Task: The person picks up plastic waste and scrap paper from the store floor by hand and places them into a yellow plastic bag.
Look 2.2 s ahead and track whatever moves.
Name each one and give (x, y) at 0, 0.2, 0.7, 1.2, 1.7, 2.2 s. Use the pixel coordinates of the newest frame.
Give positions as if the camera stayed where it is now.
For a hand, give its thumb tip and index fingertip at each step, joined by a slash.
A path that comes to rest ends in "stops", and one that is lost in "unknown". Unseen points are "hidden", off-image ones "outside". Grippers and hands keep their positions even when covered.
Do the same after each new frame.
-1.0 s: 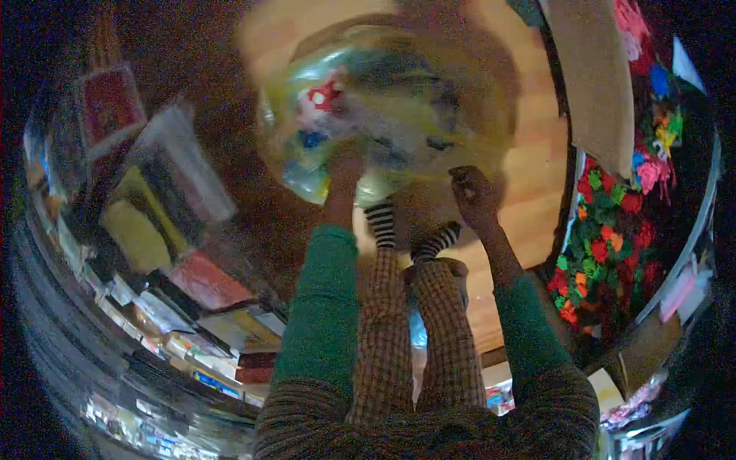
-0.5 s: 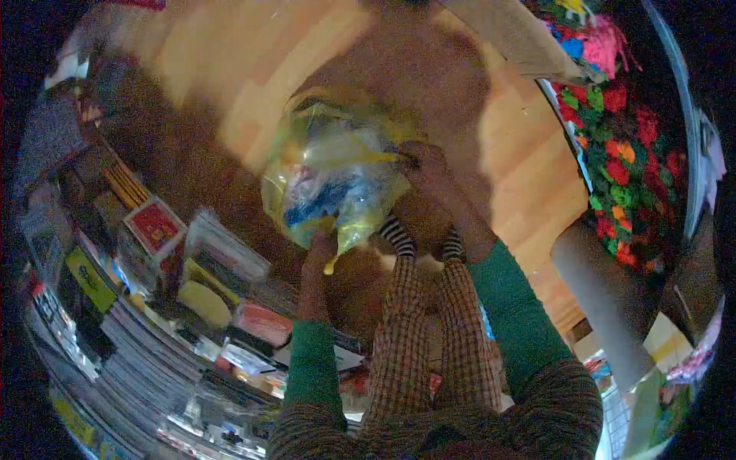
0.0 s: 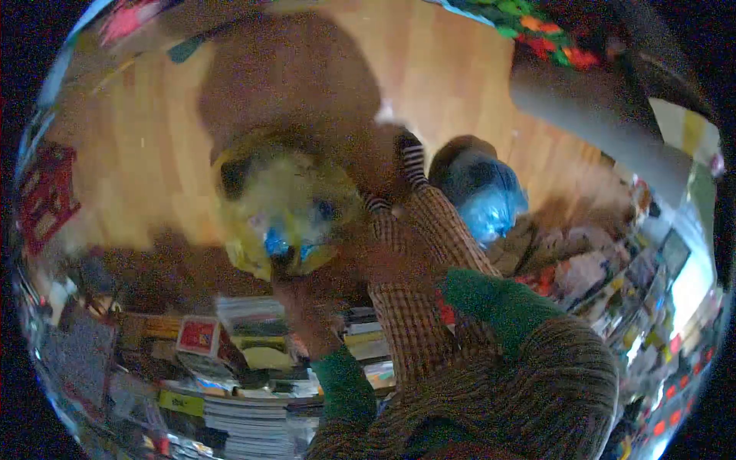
yellow plastic bag of waste: (285, 209) (288, 206) (306, 212) (323, 338) outside (122, 454)
filled blue plastic bag: (483, 195) (483, 195) (478, 192) (500, 176) (375, 115) (84, 185)
left hand: (307, 261)/(295, 248) (289, 264)/(284, 261) (292, 276)/(294, 269) (267, 375)/(265, 363) outside (123, 458)/(118, 453)
right hand: (352, 260)/(350, 234) (469, 209)/(485, 199) (478, 221)/(484, 214) (525, 200)/(530, 188) (408, 94)/(395, 89) (60, 195)/(52, 181)

